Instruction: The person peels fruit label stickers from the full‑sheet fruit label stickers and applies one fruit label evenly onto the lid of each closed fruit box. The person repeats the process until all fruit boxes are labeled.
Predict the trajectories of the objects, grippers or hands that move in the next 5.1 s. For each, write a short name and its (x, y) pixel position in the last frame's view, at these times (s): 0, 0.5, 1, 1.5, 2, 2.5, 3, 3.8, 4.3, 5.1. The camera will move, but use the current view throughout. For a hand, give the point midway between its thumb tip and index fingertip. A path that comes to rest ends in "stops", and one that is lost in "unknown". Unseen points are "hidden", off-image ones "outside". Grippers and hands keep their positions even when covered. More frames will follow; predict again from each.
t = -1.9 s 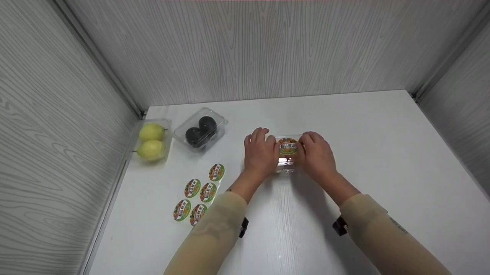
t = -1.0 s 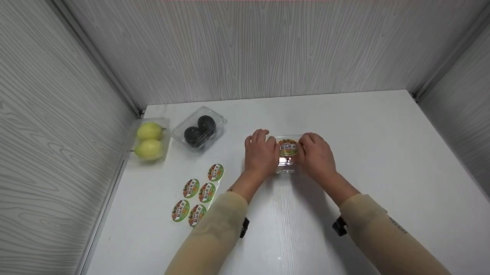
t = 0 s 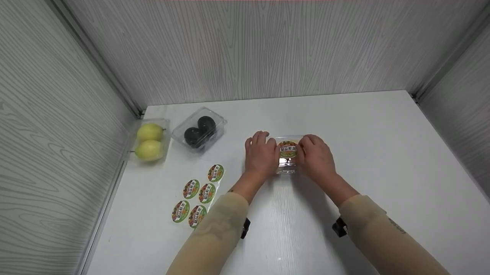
right hand: (295, 144) (295, 143) (295, 144) (295, 145) (295, 145) (296, 145) (297, 141) (293, 134) stops

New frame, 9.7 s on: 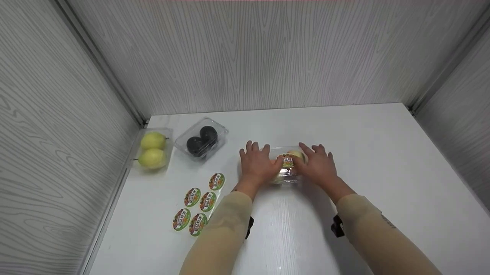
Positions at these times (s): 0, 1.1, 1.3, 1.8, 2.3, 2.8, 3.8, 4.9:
left hand: (271, 148) (274, 150) (274, 150) (274, 150) (273, 151) (272, 149) (271, 162) (271, 164)

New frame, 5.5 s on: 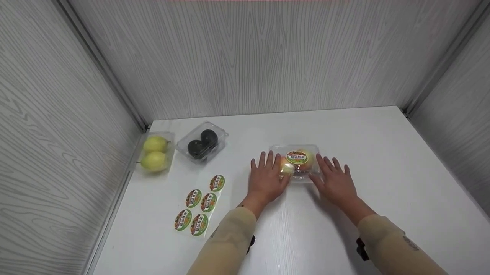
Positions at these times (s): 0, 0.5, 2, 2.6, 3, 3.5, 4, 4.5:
oval fruit label sticker: (297, 157) (307, 153) (325, 139) (329, 134) (334, 132) (340, 130) stops
clear plastic box of peaches: (295, 163) (304, 159) (322, 146) (326, 140) (330, 138) (336, 137) stops
left hand: (280, 161) (291, 156) (309, 142) unknown
right hand: (311, 162) (321, 157) (338, 143) (341, 137) (346, 135) unknown

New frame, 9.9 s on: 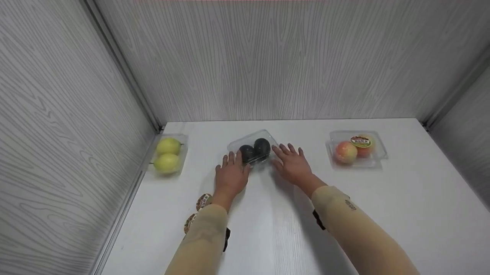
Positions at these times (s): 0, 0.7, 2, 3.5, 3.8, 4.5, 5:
clear plastic box of dark plums: (254, 150) (272, 154) (281, 161) (286, 165) (287, 168) (290, 172) (290, 172)
left hand: (241, 154) (256, 157) (262, 161) (266, 164) (267, 166) (269, 171) (269, 171)
right hand: (270, 150) (287, 157) (294, 167) (302, 165) (303, 168) (306, 173) (306, 173)

